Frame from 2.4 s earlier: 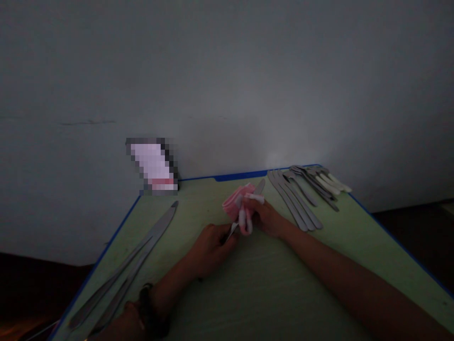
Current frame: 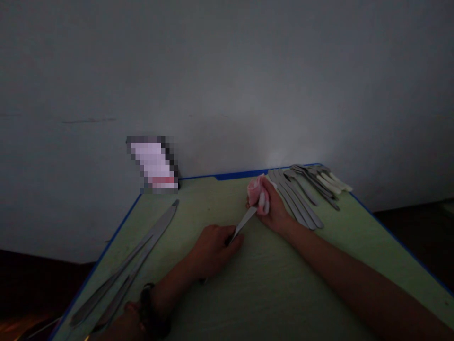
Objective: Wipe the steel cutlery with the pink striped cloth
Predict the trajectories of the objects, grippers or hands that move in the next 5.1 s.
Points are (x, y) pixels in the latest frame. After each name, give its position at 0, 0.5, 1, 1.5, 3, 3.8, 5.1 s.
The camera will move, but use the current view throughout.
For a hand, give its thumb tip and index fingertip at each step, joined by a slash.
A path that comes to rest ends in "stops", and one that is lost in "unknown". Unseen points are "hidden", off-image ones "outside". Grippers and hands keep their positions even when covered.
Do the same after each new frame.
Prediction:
pink striped cloth: (258, 193) (256, 193) (256, 192) (260, 188) (247, 189) (253, 188) (253, 188)
left hand: (243, 236)/(232, 250) (242, 234)/(232, 250) (244, 232)/(242, 243) (240, 223)/(247, 239) (243, 225)/(247, 236) stops
right hand: (263, 178)/(257, 188) (263, 177)/(256, 187) (265, 176)/(255, 186) (276, 177)/(259, 181) (255, 184)/(252, 181) (257, 181)/(252, 181) (259, 180)/(246, 183)

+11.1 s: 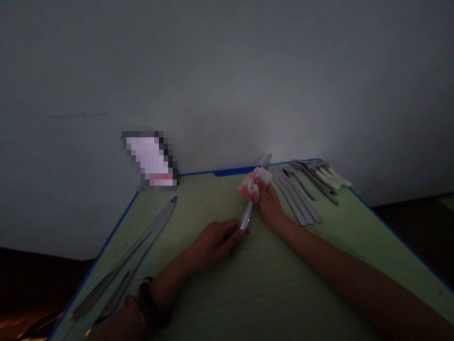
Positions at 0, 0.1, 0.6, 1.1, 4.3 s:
pink striped cloth: (254, 183) (253, 184) (243, 197) (241, 197) (253, 184)
steel table knife: (249, 208) (248, 209) (248, 196) (246, 192) (242, 211)
left hand: (244, 232)/(243, 244) (243, 230)/(238, 246) (241, 226)/(237, 242) (239, 222)/(235, 236) (240, 224)/(235, 245)
right hand: (258, 179)/(251, 182) (256, 180)/(252, 184) (235, 198)/(241, 199) (236, 202)/(239, 198) (260, 178)/(252, 192)

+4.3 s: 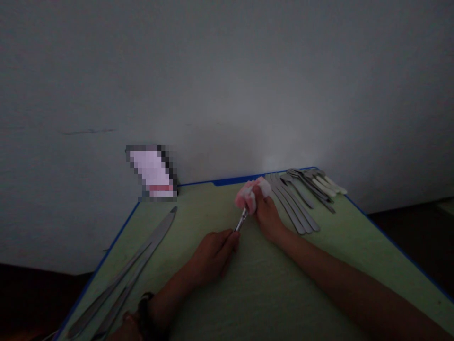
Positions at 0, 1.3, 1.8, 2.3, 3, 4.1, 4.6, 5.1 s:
pink striped cloth: (252, 194) hidden (240, 207) (255, 190) (235, 193) stops
steel table knife: (241, 221) (249, 221) (242, 201) (224, 204) (248, 202) (275, 222) (275, 213) (280, 207)
left hand: (239, 234)/(234, 256) (241, 241)/(247, 241) (236, 227)/(239, 232) (220, 233)/(223, 245) (252, 235)/(254, 244) (271, 230)/(270, 214) (275, 211)/(270, 196) (279, 207)/(273, 191)

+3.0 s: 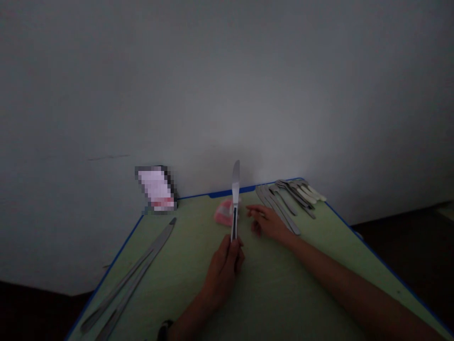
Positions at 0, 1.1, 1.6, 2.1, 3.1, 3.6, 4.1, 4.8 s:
pink striped cloth: (226, 213) (226, 213) (226, 213) (226, 213) (226, 213) (226, 213) (216, 205) (228, 216)
steel table knife: (235, 210) (261, 229) (262, 221) (267, 215) stops
steel table knife: (129, 275) (129, 275) (129, 275) (129, 275) (129, 275) (126, 280) (124, 278) (178, 262)
left hand: (238, 239)/(241, 248) (257, 236)/(257, 221) (263, 219)/(259, 206) (267, 215)/(262, 201) (220, 229)/(225, 228) (156, 257)/(149, 251) (156, 257)/(150, 259) (206, 232)/(206, 239)
right hand: (249, 213)/(244, 209) (260, 234)/(259, 223) (277, 219)/(270, 213) (278, 221)/(271, 212) (247, 245)/(237, 233) (225, 223)/(224, 202) (227, 220)/(227, 206) (238, 231)/(239, 222)

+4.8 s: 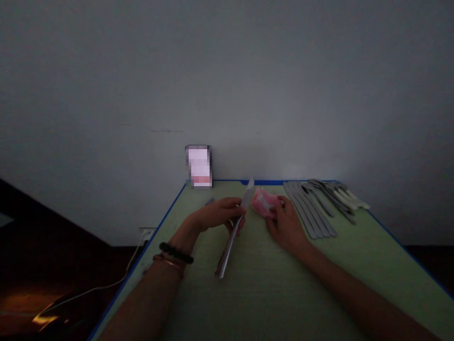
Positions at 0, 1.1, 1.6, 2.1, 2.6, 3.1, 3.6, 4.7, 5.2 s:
pink striped cloth: (265, 203) (261, 212) (276, 199) (275, 206) (274, 201) (272, 204) (269, 212) (262, 206) (257, 212)
steel table knife: (236, 227) (247, 212) (256, 196) (266, 203) (272, 208) (252, 196) (254, 196) (246, 196) (251, 197)
left hand: (246, 211)/(244, 219) (244, 223)/(242, 227) (253, 212)/(255, 215) (261, 218)/(261, 229) (264, 223)/(266, 231) (250, 206)/(251, 216) (255, 206)/(254, 212) (252, 207)/(251, 211) (254, 206)/(253, 216)
right hand: (270, 219)/(271, 211) (268, 212)/(269, 209) (281, 199)/(276, 203) (280, 202)/(275, 201) (279, 199)/(271, 205) (277, 200)/(271, 203) (274, 204)/(273, 202) (274, 206)/(275, 197) (266, 228)/(257, 218)

